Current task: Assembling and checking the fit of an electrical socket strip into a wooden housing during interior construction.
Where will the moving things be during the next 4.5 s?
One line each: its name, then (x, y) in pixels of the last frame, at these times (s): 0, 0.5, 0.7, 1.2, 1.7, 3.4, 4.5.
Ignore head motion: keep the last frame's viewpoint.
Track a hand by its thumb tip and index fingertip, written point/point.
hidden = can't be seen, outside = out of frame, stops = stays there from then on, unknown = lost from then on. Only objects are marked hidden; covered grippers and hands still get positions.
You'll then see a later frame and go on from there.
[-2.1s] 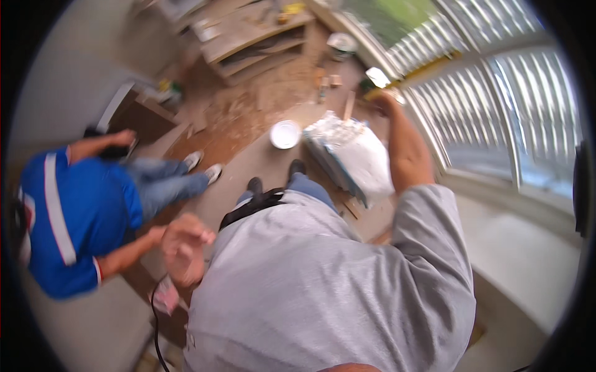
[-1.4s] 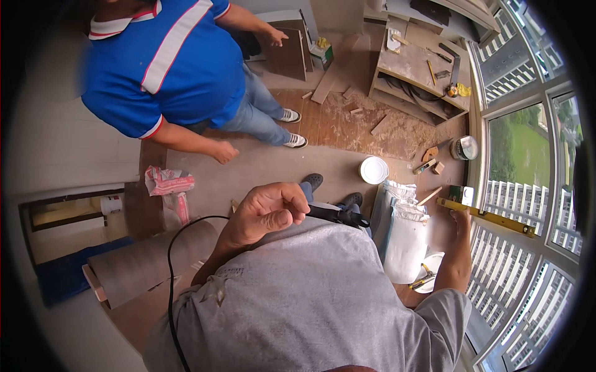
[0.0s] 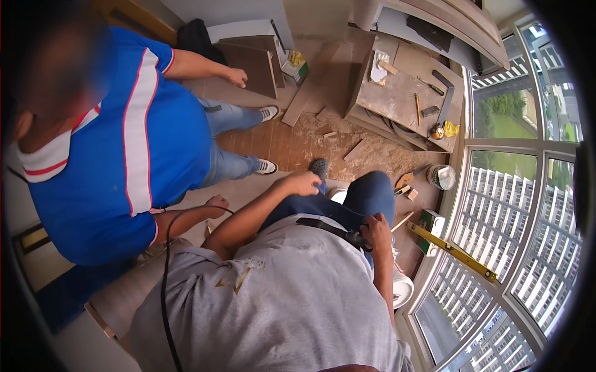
left hand: (316, 191)/(318, 184) (315, 202)/(313, 202) (333, 197)/(330, 200) (355, 201)/(352, 203) (353, 193)/(350, 197) (263, 178)/(268, 175) (324, 171)/(323, 174)
right hand: (363, 225)/(367, 219) (388, 205)/(388, 205) (401, 196)/(400, 198) (415, 194)/(412, 196) (417, 192)/(415, 195) (418, 194)/(416, 196) (401, 203)/(399, 205)

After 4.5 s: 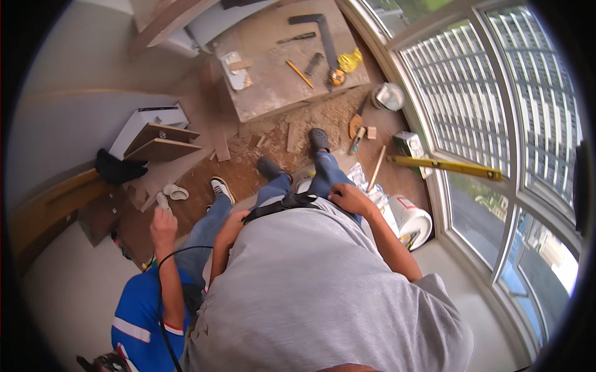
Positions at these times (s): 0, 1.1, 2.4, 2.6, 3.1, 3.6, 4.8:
left hand: (248, 217)/(252, 216) (258, 223)/(261, 220) (269, 217)/(271, 213) (276, 218)/(277, 214) (286, 208)/(289, 207) (290, 212)/(292, 210) (270, 234)/(274, 234)
right hand: (333, 194)/(335, 194) (322, 165)/(324, 161) (336, 164)/(338, 159) (340, 165)/(343, 162) (350, 157)/(353, 155) (349, 154)/(351, 151) (327, 174)/(333, 175)

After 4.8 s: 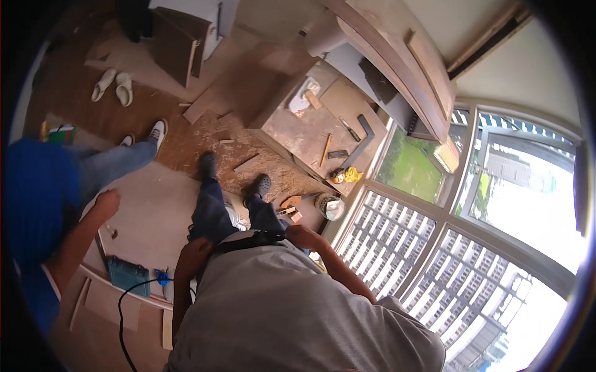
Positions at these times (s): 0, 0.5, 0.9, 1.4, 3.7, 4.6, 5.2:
handleless saw blade: hidden hidden hidden hidden hidden (232, 186) (202, 142)
left hand: (210, 245)/(208, 245) (200, 262)/(200, 262) (226, 175)/(225, 175) (255, 192)/(257, 188) (194, 174)/(192, 167) (225, 190)/(227, 184) (200, 142)/(198, 141)
right hand: (286, 233)/(287, 236) (275, 267)/(271, 268) (255, 223)/(255, 223) (246, 187)/(244, 179) (284, 122)/(288, 121) (235, 192)/(233, 188) (252, 184)/(253, 179)

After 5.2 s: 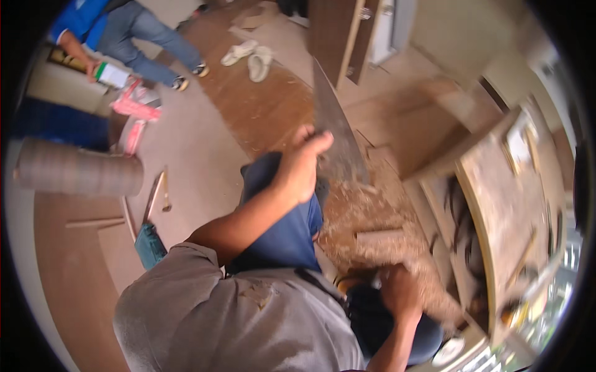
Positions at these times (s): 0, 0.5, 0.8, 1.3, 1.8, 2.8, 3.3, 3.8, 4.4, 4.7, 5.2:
handleless saw blade: (335, 135) (335, 153) (231, 136) (135, 89) (100, 171) (120, 203) (116, 205) (116, 200) (120, 203) (122, 211) (125, 213)
teal plastic toolbox: (150, 246) (150, 246) (150, 246) (150, 246) (150, 246) (153, 258) stops
left hand: (331, 132)/(328, 131) (330, 166)/(323, 169) (223, 209)/(241, 202) (131, 277)/(143, 270) (91, 263)/(95, 259) (163, 249)/(158, 250) (160, 252)/(161, 254) (157, 266)/(159, 274) (159, 284)/(160, 289) (160, 278)/(168, 291) (160, 275)/(165, 282)
right hand: (382, 270)/(388, 263) (390, 216)/(376, 220) (262, 174)/(272, 175) (139, 95)/(152, 92) (100, 172)/(107, 177) (118, 202)/(123, 202) (113, 204)/(116, 205) (113, 200)/(117, 201) (119, 204)/(121, 204) (120, 212)/(122, 213) (124, 214)/(127, 215)

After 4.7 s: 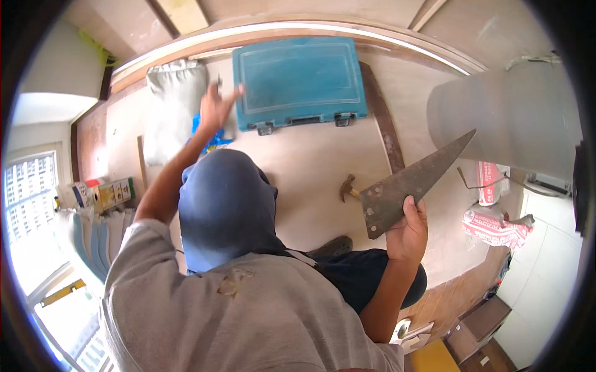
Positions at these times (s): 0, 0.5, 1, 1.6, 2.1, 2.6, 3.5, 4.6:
handleless saw blade: (412, 184) (401, 179) (333, 114) (290, 64) stops
teal plastic toolbox: (299, 84) (299, 80) (290, 74) (283, 73) (292, 79) (295, 83) (290, 77) (289, 78)
left hand: (244, 91)/(218, 84) (244, 107)/(230, 104) outside outside/(214, 4) (212, 0)/(212, 8) (213, 37)/(207, 43) (220, 30)/(211, 35) (261, 86)/(259, 89)
right hand: (411, 194)/(408, 180) (398, 190)/(396, 175) (326, 118)/(328, 108) (283, 77)/(283, 78) (392, 149)/(386, 147) (394, 166)/(389, 162) (325, 41)/(322, 46) (316, 14)/(315, 20)

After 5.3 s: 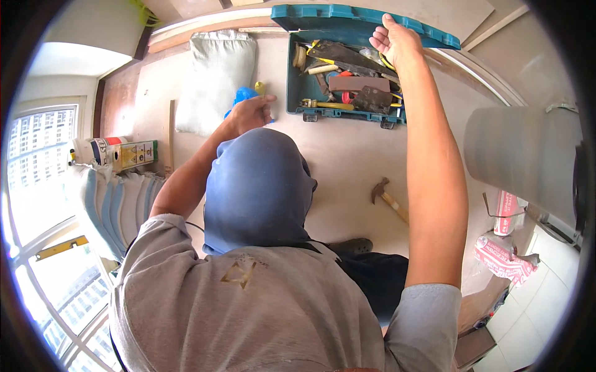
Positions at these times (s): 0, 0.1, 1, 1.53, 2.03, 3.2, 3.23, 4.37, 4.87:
teal plastic toolbox: (346, 71) (342, 71) (344, 69) (349, 93) stops
thin metal drill bit: hidden hidden (239, 82) (304, 32) (394, 51) (388, 62) (388, 62) (387, 59) (377, 58)
left hand: (268, 95)/(273, 97) (259, 97)/(265, 96) (239, 82)/(243, 82) (293, 20)/(306, 24) (386, 27)/(394, 43) (374, 38)/(381, 49) (373, 38)/(380, 49) (367, 38)/(378, 48) (359, 39)/(372, 47)
right hand: (383, 15)/(382, 22) (380, 17)/(380, 25) (386, 13)/(384, 28) (367, 103)/(368, 111) (416, 49)/(403, 33) (411, 76)/(398, 67) (411, 77)/(397, 67) (405, 75)/(399, 65) (397, 74)/(393, 65)

